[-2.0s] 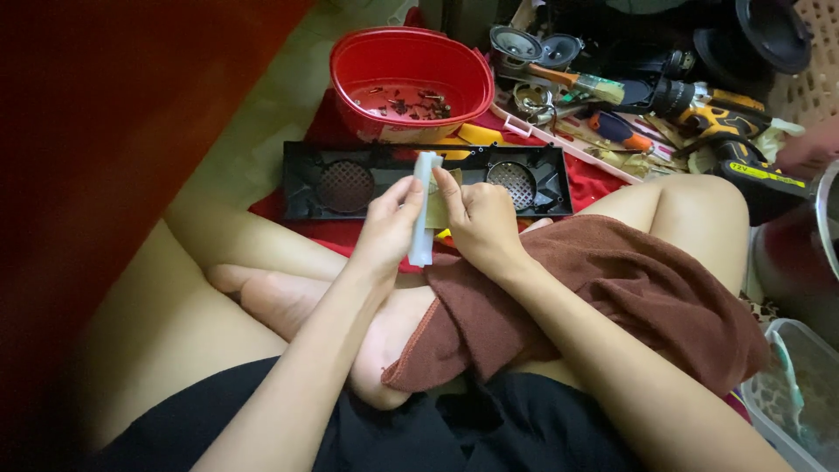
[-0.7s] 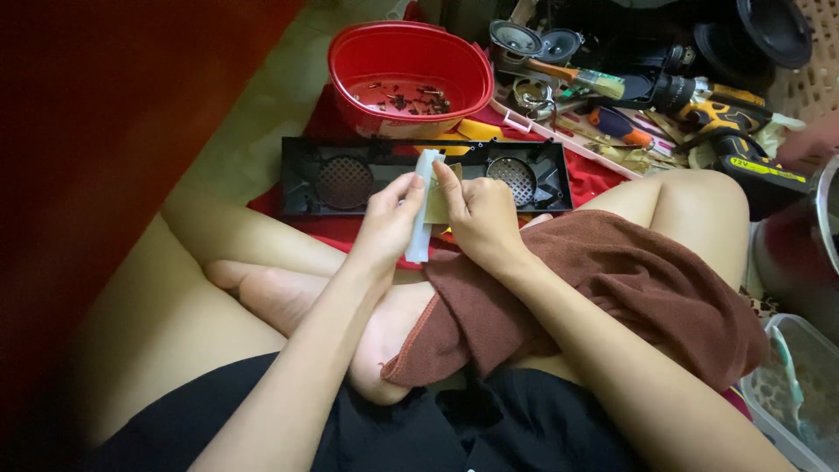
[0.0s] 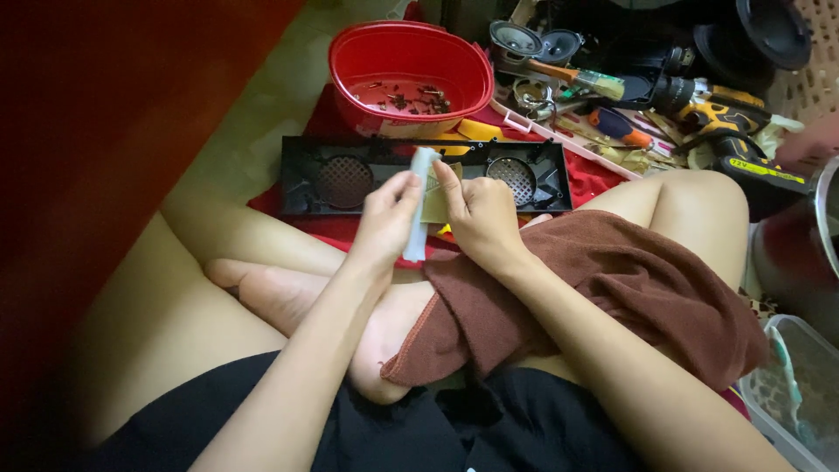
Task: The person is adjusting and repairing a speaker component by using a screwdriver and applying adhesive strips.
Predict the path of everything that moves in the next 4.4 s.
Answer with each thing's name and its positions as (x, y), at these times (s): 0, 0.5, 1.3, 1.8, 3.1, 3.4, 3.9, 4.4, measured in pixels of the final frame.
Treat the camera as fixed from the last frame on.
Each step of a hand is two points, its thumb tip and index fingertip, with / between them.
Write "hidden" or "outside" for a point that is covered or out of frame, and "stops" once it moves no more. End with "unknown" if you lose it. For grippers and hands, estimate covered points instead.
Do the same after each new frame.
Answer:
white translucent plastic strip: (419, 203) (419, 204) (417, 203) (425, 207) (407, 192) (409, 195) (422, 202) (419, 199)
yellowish piece of sandpaper: (438, 197) (439, 194) (440, 191) (445, 191) (426, 217) (426, 217) (440, 195) (441, 190)
left hand: (416, 178)/(430, 172) (416, 177)/(433, 175) (412, 176)/(426, 171) (429, 183)/(441, 179) (397, 163)/(413, 155) (400, 169)/(416, 159) (416, 174)/(433, 167) (412, 171)/(429, 165)
right hand: (441, 165)/(452, 215) (445, 161)/(454, 217) (446, 158)/(457, 217) (442, 160)/(458, 218) (414, 191)/(446, 235) (416, 193)/(447, 237) (442, 168)/(459, 220) (449, 161)/(457, 215)

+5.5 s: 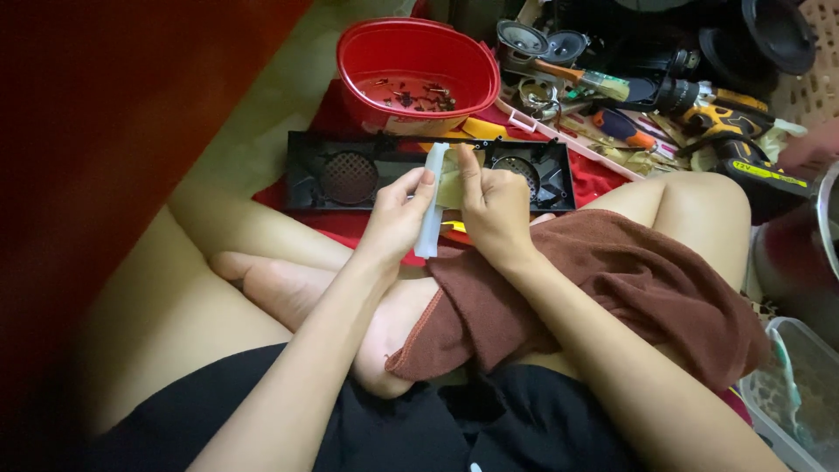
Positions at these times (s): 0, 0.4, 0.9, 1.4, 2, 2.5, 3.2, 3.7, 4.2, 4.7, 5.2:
white translucent plastic strip: (431, 201) (429, 200) (428, 201) (433, 204) (432, 204) (431, 201) (409, 195) (425, 198) (431, 204) (422, 210) (426, 220)
yellowish piece of sandpaper: (454, 182) (449, 187) (451, 185) (451, 192) (452, 188) (445, 204) (431, 206) (437, 199) (450, 187) (471, 173) (446, 192)
left hand: (431, 176)/(445, 171) (425, 176)/(440, 170) (424, 175)/(440, 171) (433, 178)/(447, 174) (432, 180)/(445, 174) (428, 176)/(443, 171) (393, 167)/(407, 161) (414, 168)/(430, 164) (425, 173)/(441, 169) (416, 173)/(436, 182) (405, 165)/(451, 217)
right hand: (459, 151)/(469, 208) (449, 157)/(463, 212) (454, 157)/(469, 211) (447, 164)/(465, 216) (453, 159)/(466, 213) (443, 172)/(456, 226) (430, 183)/(451, 232) (447, 172)/(447, 223) (459, 159)/(460, 214) (494, 147)/(474, 197) (449, 165)/(461, 217)

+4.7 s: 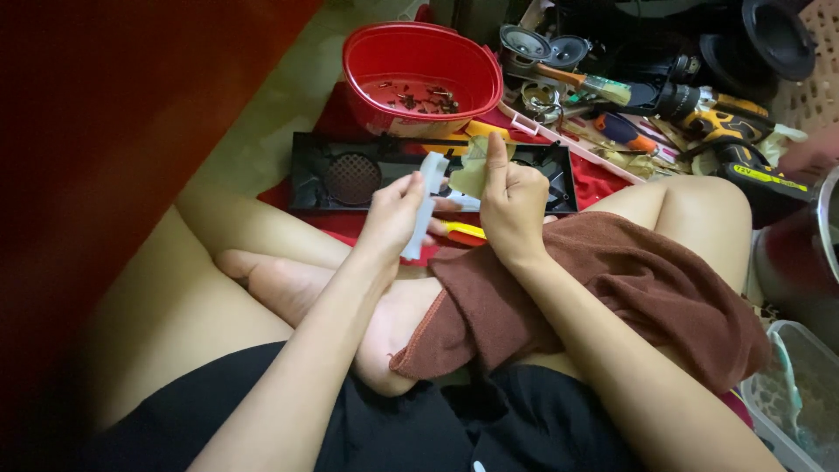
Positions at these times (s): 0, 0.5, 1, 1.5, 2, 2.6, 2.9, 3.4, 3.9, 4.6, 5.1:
white translucent plastic strip: (425, 206) (428, 216) (428, 216) (428, 215) (430, 214) (429, 216) (430, 215) (430, 211) (431, 212) (427, 232) (425, 229)
yellowish piece of sandpaper: (473, 169) (449, 188) (447, 191) (447, 193) (452, 188) (444, 201) (445, 195) (450, 193) (457, 182) stops
left hand: (419, 169)/(438, 178) (408, 161)/(454, 213) (411, 160)/(447, 216) (408, 163)/(445, 220) (411, 162)/(448, 220) (419, 165)/(442, 222) (421, 163)/(445, 227) (422, 160)/(448, 224) (416, 165)/(450, 215) (421, 179)/(440, 197) (417, 173)/(439, 198)
right hand: (496, 142)/(476, 193) (451, 161)/(464, 213) (446, 166)/(463, 217) (452, 171)/(469, 213) (454, 160)/(473, 214) (439, 173)/(463, 219) (446, 171)/(468, 215) (450, 166)/(471, 213) (465, 158)/(480, 205) (476, 147)/(468, 214) (466, 150)/(475, 216)

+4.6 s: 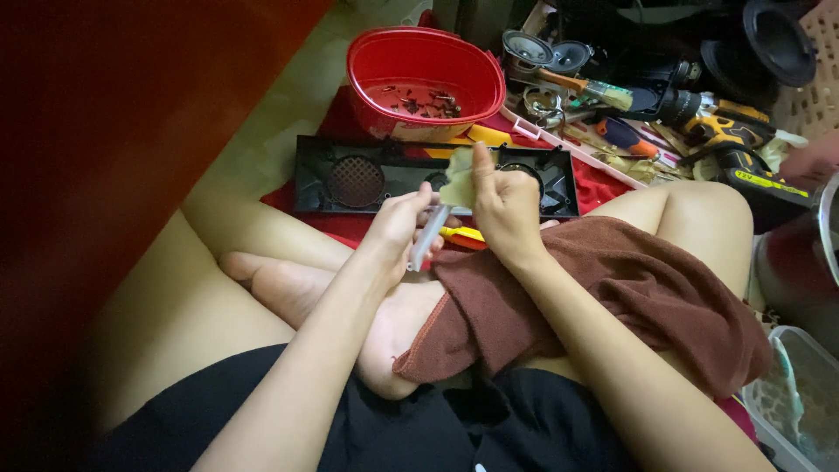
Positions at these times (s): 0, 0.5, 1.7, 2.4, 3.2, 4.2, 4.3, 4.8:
white translucent plastic strip: (430, 232) (428, 229) (426, 227) (428, 227) (426, 226) (453, 239) stops
yellowish piece of sandpaper: (461, 178) (458, 180) (451, 192) (458, 187) (456, 178) stops
left hand: (424, 179)/(442, 197) (420, 173)/(442, 198) (416, 170)/(442, 196) (416, 171)/(445, 195) (417, 167)/(443, 194) (438, 184)/(443, 219) (447, 188)/(448, 217) (451, 222)/(425, 239)
right hand: (479, 147)/(471, 214) (469, 150)/(477, 216) (457, 161)/(471, 221) (465, 158)/(475, 221) (461, 150)/(477, 209) (467, 140)/(462, 206) (462, 142)/(463, 209) (470, 140)/(468, 203)

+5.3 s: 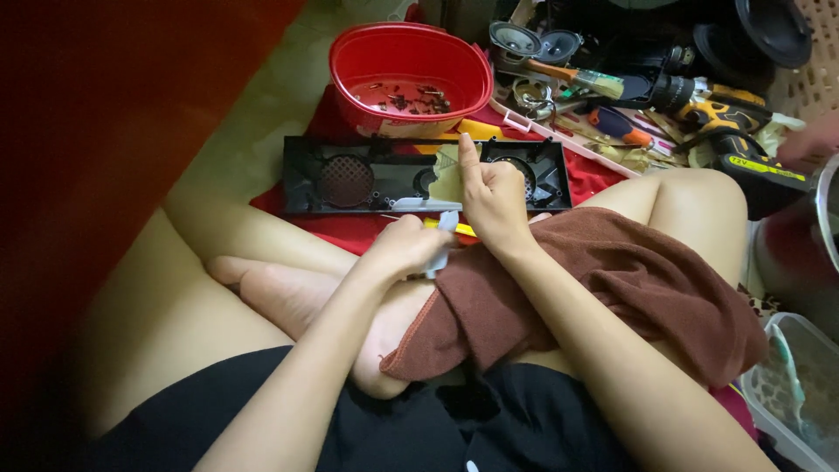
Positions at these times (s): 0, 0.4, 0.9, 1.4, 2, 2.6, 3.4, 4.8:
white translucent plastic strip: (443, 241) (410, 193) (415, 206) (412, 210) (411, 204) (408, 201) (403, 200) (401, 198)
yellowish piece of sandpaper: (448, 174) (462, 161) (450, 170) (437, 184) (431, 187) stops
left hand: (456, 248)/(432, 248) (419, 196)/(425, 203) (400, 179)/(425, 203) (398, 172)/(420, 202) (405, 170)/(420, 186) (400, 171)/(413, 187) (397, 167)/(413, 185) (390, 169)/(407, 175)
right hand: (466, 142)/(463, 209) (498, 134)/(468, 197) (472, 137)/(457, 208) (445, 150)/(456, 217) (434, 162)/(451, 216) (429, 165)/(444, 225) (429, 165)/(452, 220) (425, 171)/(450, 221)

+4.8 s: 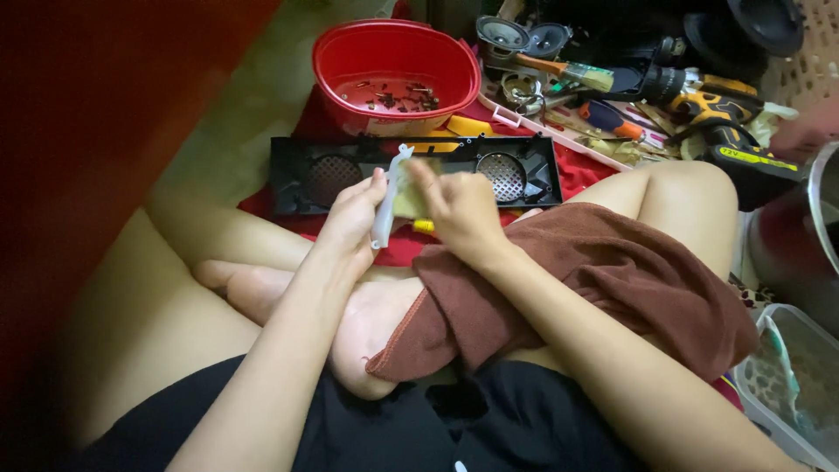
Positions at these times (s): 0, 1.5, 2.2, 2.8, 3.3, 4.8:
white translucent plastic strip: (391, 197) (404, 213) (396, 200) (395, 205) stops
yellowish piece of sandpaper: (414, 190) (440, 160) (422, 161) (403, 183) (418, 169) (416, 176)
left hand: (378, 167)/(396, 173) (393, 153)/(434, 214) (446, 197)/(426, 208) (443, 206)/(428, 207) (442, 180)/(430, 207) (444, 193)/(433, 212)
right hand: (410, 168)/(438, 217) (447, 139)/(440, 197) (421, 159)/(419, 203) (394, 189)/(388, 137) (399, 177)/(401, 119) (393, 180)/(399, 140)

